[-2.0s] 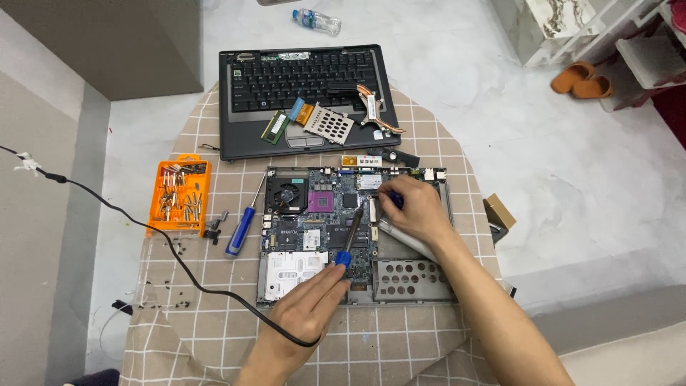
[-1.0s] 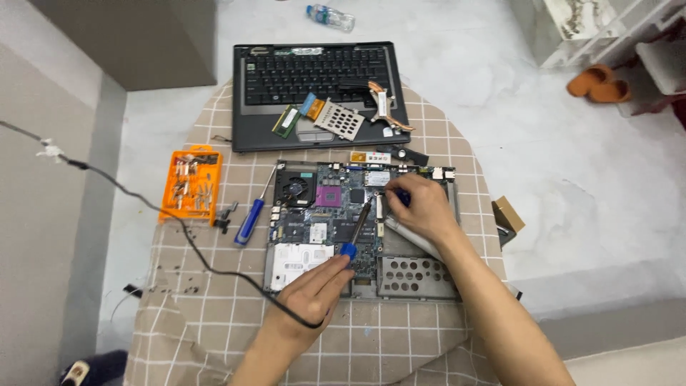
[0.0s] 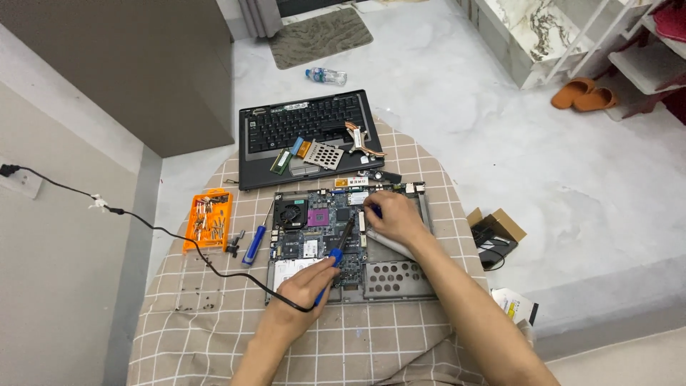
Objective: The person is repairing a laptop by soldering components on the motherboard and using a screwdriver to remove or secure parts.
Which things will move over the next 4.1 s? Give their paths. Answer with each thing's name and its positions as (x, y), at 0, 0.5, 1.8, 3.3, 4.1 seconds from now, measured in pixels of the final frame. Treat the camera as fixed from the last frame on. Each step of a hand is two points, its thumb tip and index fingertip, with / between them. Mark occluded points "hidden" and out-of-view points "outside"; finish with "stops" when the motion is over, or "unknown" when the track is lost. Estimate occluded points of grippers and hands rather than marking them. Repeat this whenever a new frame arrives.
blue-handled soldering iron: (336, 255) (335, 256) (336, 259) (336, 258) (330, 200)
left hand: (327, 288)/(335, 271) (325, 286)/(334, 271) (325, 289)/(335, 272) (328, 292)/(338, 272) (332, 230)/(319, 237)
right hand: (371, 211)/(368, 206) (371, 210)/(368, 205) (371, 213)/(367, 208) (369, 214)/(365, 205) (328, 228)/(311, 221)

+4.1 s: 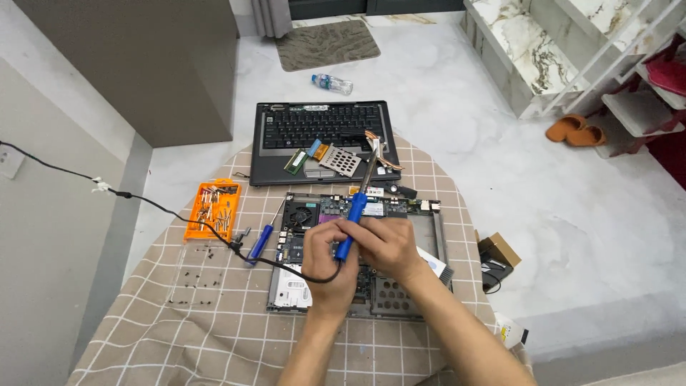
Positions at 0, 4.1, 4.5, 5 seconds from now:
blue-handled soldering iron: (359, 202) (354, 183) (359, 199) (239, 194)
left hand: (357, 233)/(346, 239) (325, 343)/(295, 284) (382, 257)/(362, 213) (212, 193)/(210, 199)
right hand: (355, 231)/(338, 221) (350, 214)/(337, 214) (361, 260)/(343, 230) (383, 212)/(381, 205)

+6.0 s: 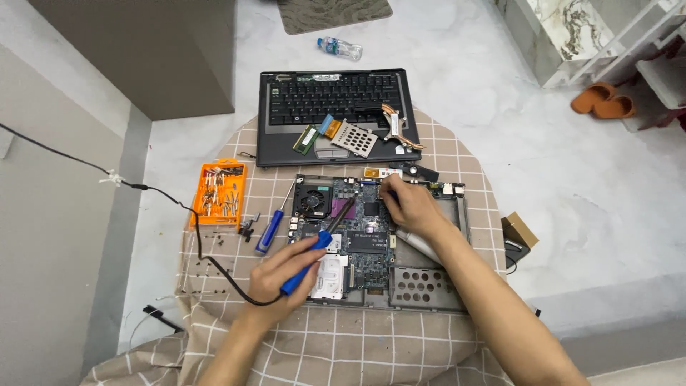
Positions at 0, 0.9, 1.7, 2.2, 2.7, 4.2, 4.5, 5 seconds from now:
blue-handled soldering iron: (322, 240) (254, 218) (150, 109) (199, 168) (234, 189) (320, 233) (319, 232) (318, 225)
left hand: (317, 265)/(322, 249) (227, 217)/(228, 222) (102, 110)/(135, 102) (165, 187)/(183, 170) (203, 201)/(223, 175) (309, 252)/(320, 234) (306, 250)/(317, 233) (308, 247)/(315, 225)

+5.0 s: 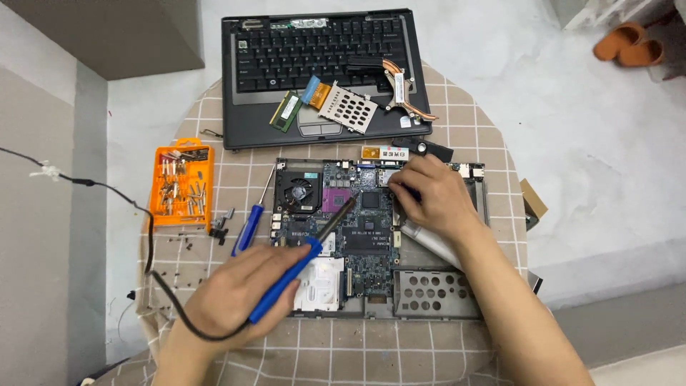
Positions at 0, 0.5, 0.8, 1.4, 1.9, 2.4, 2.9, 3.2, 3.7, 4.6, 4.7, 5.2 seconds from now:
blue-handled soldering iron: (309, 249) (318, 240) (317, 239) (324, 264) (343, 276) (346, 276) (346, 275) (345, 273) (345, 263) stops
small blue spool of solder wire: (411, 192) (410, 194) (411, 193) (426, 227) (427, 233) stops
left hand: (297, 280)/(304, 248) (304, 280)/(313, 243) (301, 277)/(310, 240) (308, 303)/(319, 269) (331, 313)/(339, 281) (331, 315)/(343, 280) (333, 315)/(343, 280) (330, 310)/(338, 279) (324, 304)/(335, 269) (328, 309)/(340, 276) stops
right hand: (398, 184)/(395, 180) (396, 184)/(392, 180) (397, 184)/(394, 179) (413, 212)/(412, 210) (415, 218)/(414, 216) stops

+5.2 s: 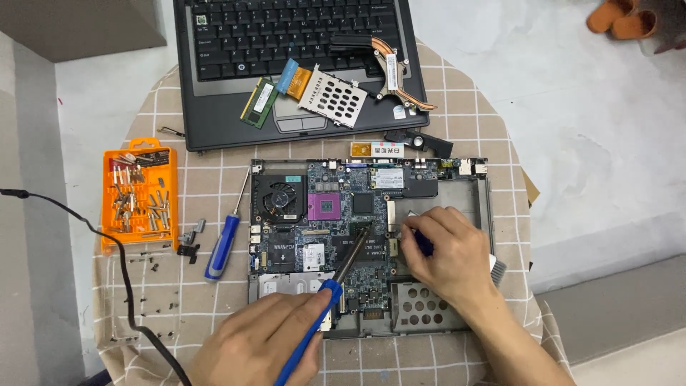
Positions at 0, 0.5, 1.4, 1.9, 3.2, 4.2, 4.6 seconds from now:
small blue spool of solder wire: (423, 242) (423, 242) (424, 243) (424, 243) (429, 228) stops

